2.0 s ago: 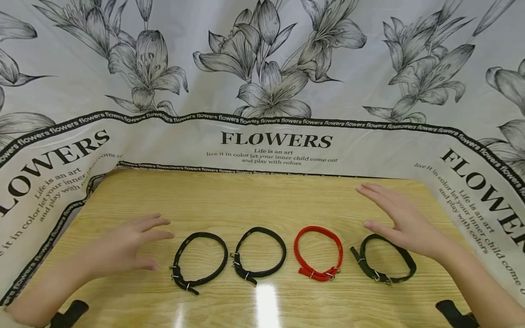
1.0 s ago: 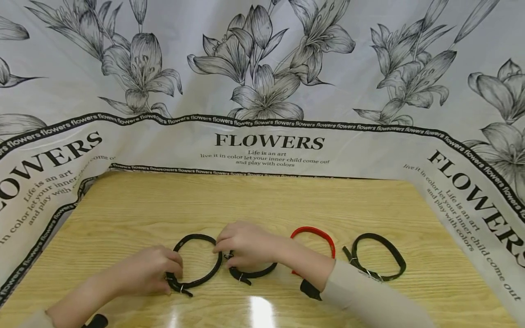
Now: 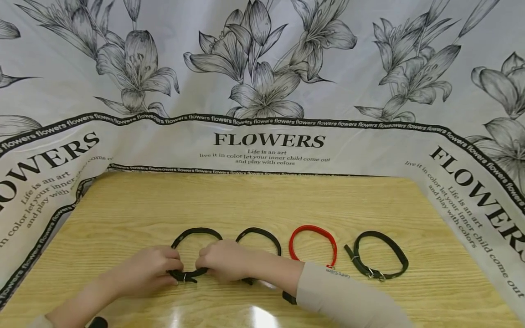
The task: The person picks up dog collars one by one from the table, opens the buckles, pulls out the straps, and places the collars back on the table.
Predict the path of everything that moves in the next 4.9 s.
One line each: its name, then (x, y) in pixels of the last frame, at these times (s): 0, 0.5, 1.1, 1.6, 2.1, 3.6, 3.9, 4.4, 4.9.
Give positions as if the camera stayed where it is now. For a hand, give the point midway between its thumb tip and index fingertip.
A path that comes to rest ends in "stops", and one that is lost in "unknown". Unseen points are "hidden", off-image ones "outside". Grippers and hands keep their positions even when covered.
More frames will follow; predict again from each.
black dog collar: (195, 254) (209, 230) (238, 228) (247, 230) (252, 230) (263, 233) (263, 235) (256, 223) (249, 227)
left hand: (190, 277) (207, 250) (233, 243) (240, 234) (246, 230) (252, 221) (252, 221) (262, 220) (259, 221)
right hand: (214, 270) (230, 243) (260, 234) (269, 232) (258, 228) (268, 222) (272, 220) (272, 215) (276, 207)

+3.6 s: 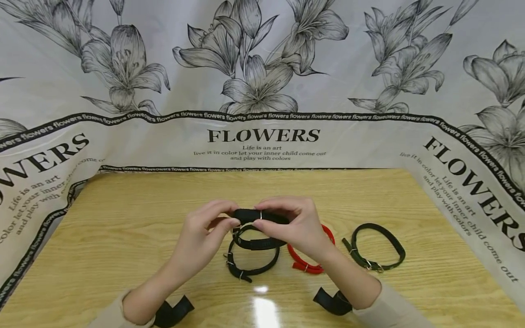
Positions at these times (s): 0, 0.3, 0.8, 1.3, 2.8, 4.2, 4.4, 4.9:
black dog collar: (261, 229) (261, 231) (253, 219) (246, 223) (244, 225) (250, 223) stops
right hand: (265, 217) (269, 216) (269, 211) (273, 202) (297, 199) (274, 219) (277, 218) (279, 217)

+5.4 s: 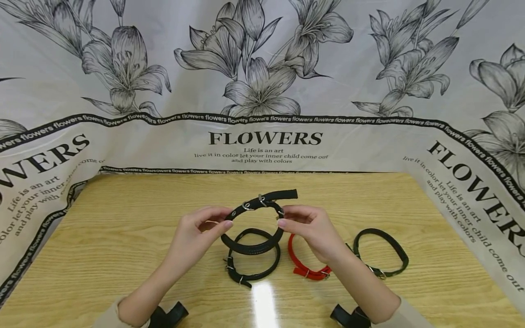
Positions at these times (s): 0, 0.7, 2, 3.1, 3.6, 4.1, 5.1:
black dog collar: (253, 225) (253, 229) (262, 232) (267, 239) (266, 235) (263, 236) (258, 192)
left hand: (241, 217) (251, 216) (255, 223) (270, 230) (275, 229) (270, 227) (200, 164)
right hand: (287, 217) (286, 218) (289, 218) (281, 225) (280, 227) (283, 227) (339, 175)

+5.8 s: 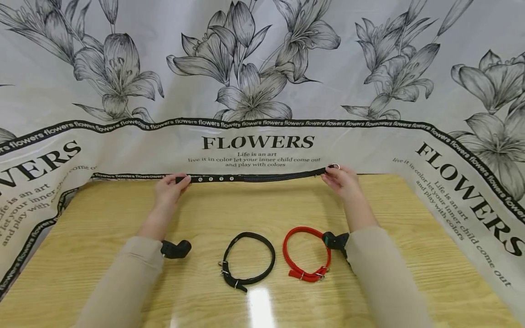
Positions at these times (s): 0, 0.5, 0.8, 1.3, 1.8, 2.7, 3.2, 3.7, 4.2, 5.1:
left hand: (198, 176) (200, 176) (201, 178) (198, 177) (191, 178) (218, 227) (235, 271) (246, 282) (244, 285) (249, 268)
right hand: (334, 168) (329, 168) (328, 172) (335, 174) (344, 168) (322, 194) (288, 244) (266, 274) (263, 281) (265, 265)

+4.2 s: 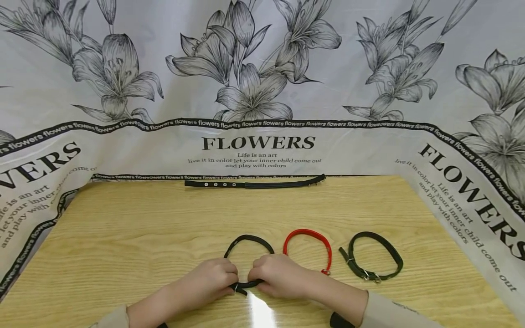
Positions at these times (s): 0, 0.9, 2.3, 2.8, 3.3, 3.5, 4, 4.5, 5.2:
black dog collar: (249, 262) (248, 256) (255, 253) (257, 254) (258, 255) (258, 256) (259, 256) (259, 257) (254, 254)
left hand: (243, 288) (248, 271) (255, 250) (257, 248) (255, 244) (254, 243) (252, 239) stops
right hand: (263, 285) (265, 268) (256, 248) (257, 246) (260, 242) (261, 241) (262, 238) stops

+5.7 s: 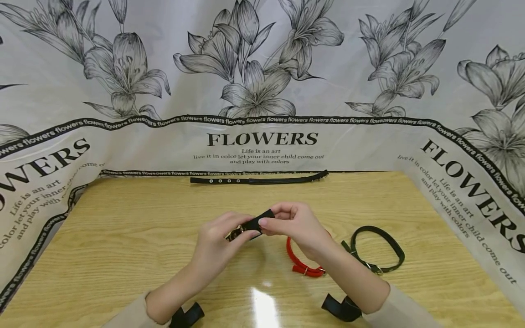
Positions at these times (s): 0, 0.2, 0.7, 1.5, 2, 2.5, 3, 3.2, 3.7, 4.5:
right hand: (269, 222) (269, 216) (274, 213) (280, 209) (283, 211) (285, 211) (297, 206) (294, 207) (289, 212) (277, 227)

